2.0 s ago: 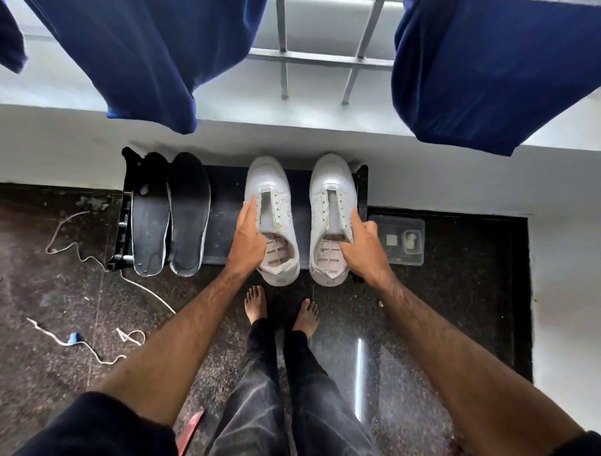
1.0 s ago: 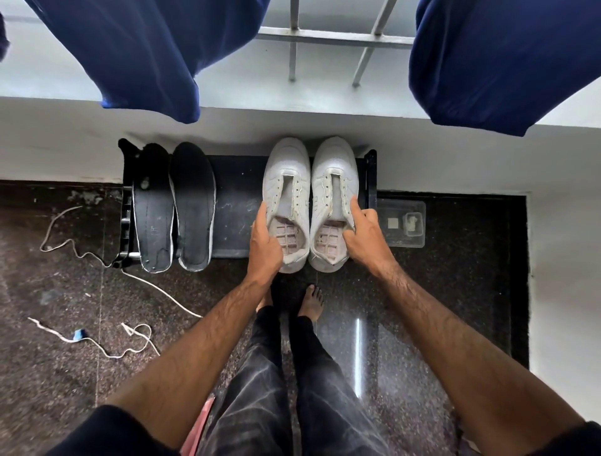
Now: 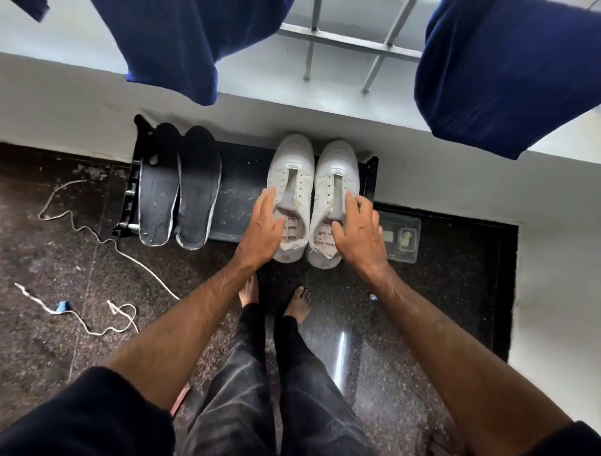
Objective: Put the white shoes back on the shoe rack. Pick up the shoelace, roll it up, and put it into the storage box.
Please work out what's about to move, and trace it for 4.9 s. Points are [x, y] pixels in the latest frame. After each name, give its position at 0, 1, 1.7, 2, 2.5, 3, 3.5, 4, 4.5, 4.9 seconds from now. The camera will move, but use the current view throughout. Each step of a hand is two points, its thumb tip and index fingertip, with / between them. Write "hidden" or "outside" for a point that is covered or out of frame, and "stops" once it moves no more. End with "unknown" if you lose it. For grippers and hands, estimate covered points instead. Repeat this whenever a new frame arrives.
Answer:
white shoelace: [96, 235] [96, 235] [162, 265] [138, 268] [36, 274] [57, 291] [176, 317] [289, 330] [234, 320] [278, 347]
left hand: [279, 217]/[272, 189] [86, 368]/[102, 352] [174, 318]/[171, 305] [165, 324]/[164, 303] [35, 328]/[59, 325] outside unknown
right hand: [336, 223]/[349, 192] [138, 331]/[135, 314] [183, 305]/[186, 302] [167, 314]/[169, 313] [39, 325]/[37, 322] outside unknown

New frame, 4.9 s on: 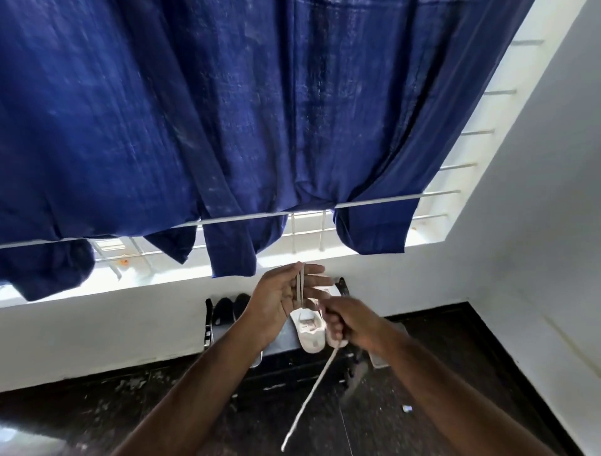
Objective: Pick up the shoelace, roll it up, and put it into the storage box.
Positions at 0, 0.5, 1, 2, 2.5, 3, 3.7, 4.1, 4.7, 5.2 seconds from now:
white shoelace: [331, 357] [325, 313] [317, 293] [308, 273] [320, 286] [320, 286] [317, 287] [308, 273] [318, 278] [369, 310]
left hand: [299, 267]/[321, 273] [304, 260]/[324, 261] [317, 271]/[332, 272] [301, 250]/[319, 248] [321, 270]/[335, 272] [324, 266]/[342, 275] [318, 271]/[341, 277] [304, 261]/[321, 260] [304, 257]/[302, 283] [367, 300]/[380, 300]
right hand: [321, 301]/[325, 313] [325, 308]/[317, 321] [328, 252]/[319, 263] [322, 314]/[315, 330] [336, 244]/[325, 255] [340, 262]/[343, 274] [338, 264]/[344, 279] [321, 287]/[315, 296] [326, 300]/[323, 303] [381, 328]/[381, 323]

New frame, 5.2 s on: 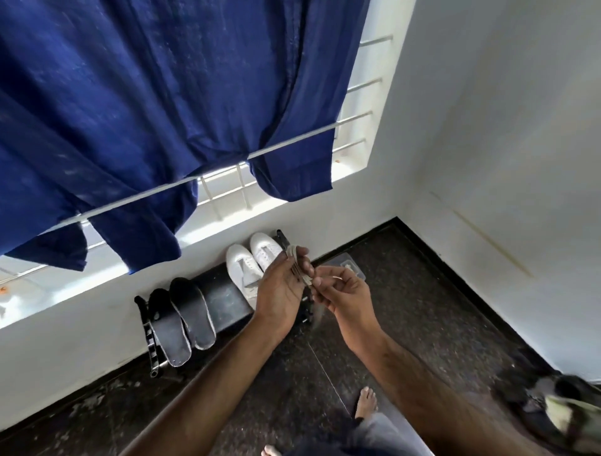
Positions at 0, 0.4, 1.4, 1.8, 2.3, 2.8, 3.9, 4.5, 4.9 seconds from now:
white shoelace: [299, 266] [372, 232] [372, 234] [346, 262] [335, 262] [326, 269] [339, 255] hidden hidden
left hand: [294, 256]/[306, 253] [368, 229]/[370, 230] [371, 233]/[375, 233] [348, 265]/[349, 262] [324, 274]/[332, 281] [328, 271]/[330, 273] [353, 274]/[340, 264] [379, 271]/[353, 266] [340, 354]/[306, 358]
right hand: [314, 280]/[315, 274] [386, 249]/[380, 245] [377, 237]/[377, 237] [351, 265]/[352, 263] [339, 265]/[341, 264] [330, 273]/[331, 272] [357, 278]/[352, 263] [382, 256]/[360, 236] [342, 325]/[308, 307]

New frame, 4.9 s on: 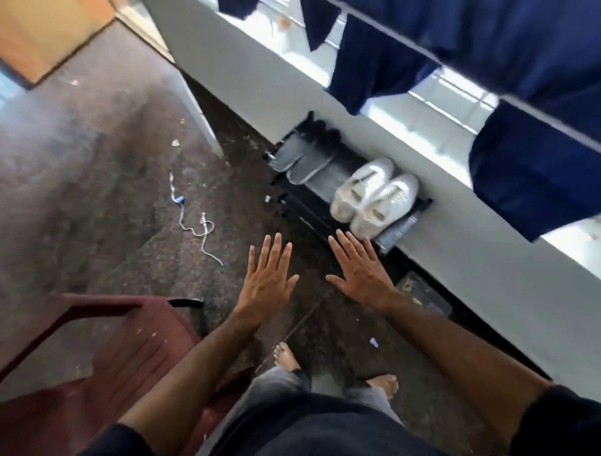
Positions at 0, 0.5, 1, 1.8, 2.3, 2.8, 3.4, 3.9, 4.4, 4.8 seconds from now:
white shoelace: [195, 231] [195, 231] [195, 231] [202, 232] [187, 223] [133, 176] [101, 134] [197, 126] [240, 87] [234, 40]
left hand: [296, 277]/[286, 247] [186, 252]/[181, 239] [167, 234]/[161, 220] [203, 266]/[203, 255] [201, 246]/[204, 243] [155, 187]/[158, 191] [125, 91]/[116, 99] outside outside outside
right hand: [327, 275]/[334, 236] [223, 238]/[216, 210] [204, 216]/[199, 204] [213, 259]/[217, 254] [202, 242]/[203, 241] [158, 184]/[154, 181] [134, 92]/[128, 82] [156, 10]/[157, 44] outside/[200, 21] outside

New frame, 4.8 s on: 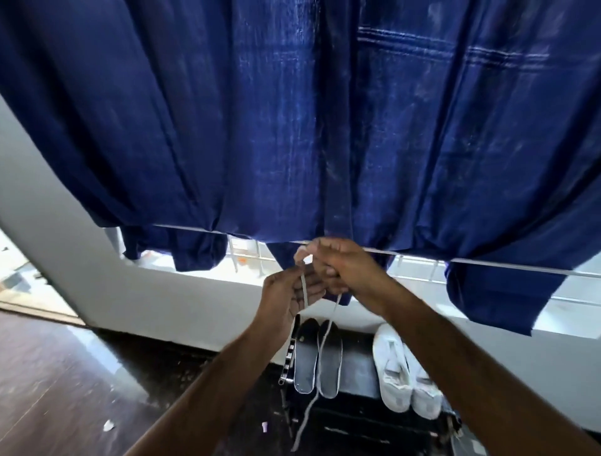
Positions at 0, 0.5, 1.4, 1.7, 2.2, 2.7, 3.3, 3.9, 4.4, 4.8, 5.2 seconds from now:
white shoelace: [331, 320] [356, 356] [559, 335] [539, 307] [539, 353] [511, 321] [533, 318] [524, 331] [561, 372] [504, 317] [524, 357]
left hand: [303, 266]/[321, 269] [335, 286]/[362, 291] [494, 289]/[547, 335] [475, 267]/[512, 298] [470, 321]/[477, 347] [473, 289]/[510, 302] [472, 274]/[510, 297] [469, 280]/[502, 310] [505, 318]/[539, 372] [468, 282]/[510, 307] [490, 318]/[523, 378]
right hand: [309, 246]/[299, 259] [361, 311]/[363, 320] [521, 279]/[528, 299] [521, 336]/[501, 351] [539, 374]/[533, 397] [473, 401]/[472, 425] [501, 373]/[491, 386] [504, 362]/[484, 372] [539, 287]/[525, 307] [472, 382]/[453, 389] [515, 303]/[507, 318]

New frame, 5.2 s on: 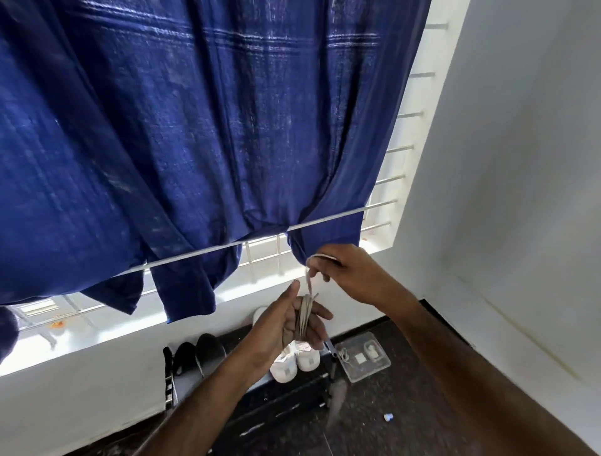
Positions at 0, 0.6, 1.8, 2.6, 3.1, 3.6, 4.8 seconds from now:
white shoelace: [303, 317] [291, 319] [483, 325] [458, 279] [445, 273] [421, 299] [351, 347]
left hand: [297, 282]/[332, 318] [299, 294]/[317, 294] [481, 326]/[494, 326] [470, 288]/[473, 288] [455, 282]/[455, 279] [423, 288]/[411, 284] [349, 352]/[347, 346]
right hand: [313, 259]/[312, 273] [290, 351]/[294, 359] [484, 354]/[487, 337] [459, 288]/[463, 299] [449, 283]/[444, 282] [422, 300]/[420, 300] [354, 348]/[354, 349]

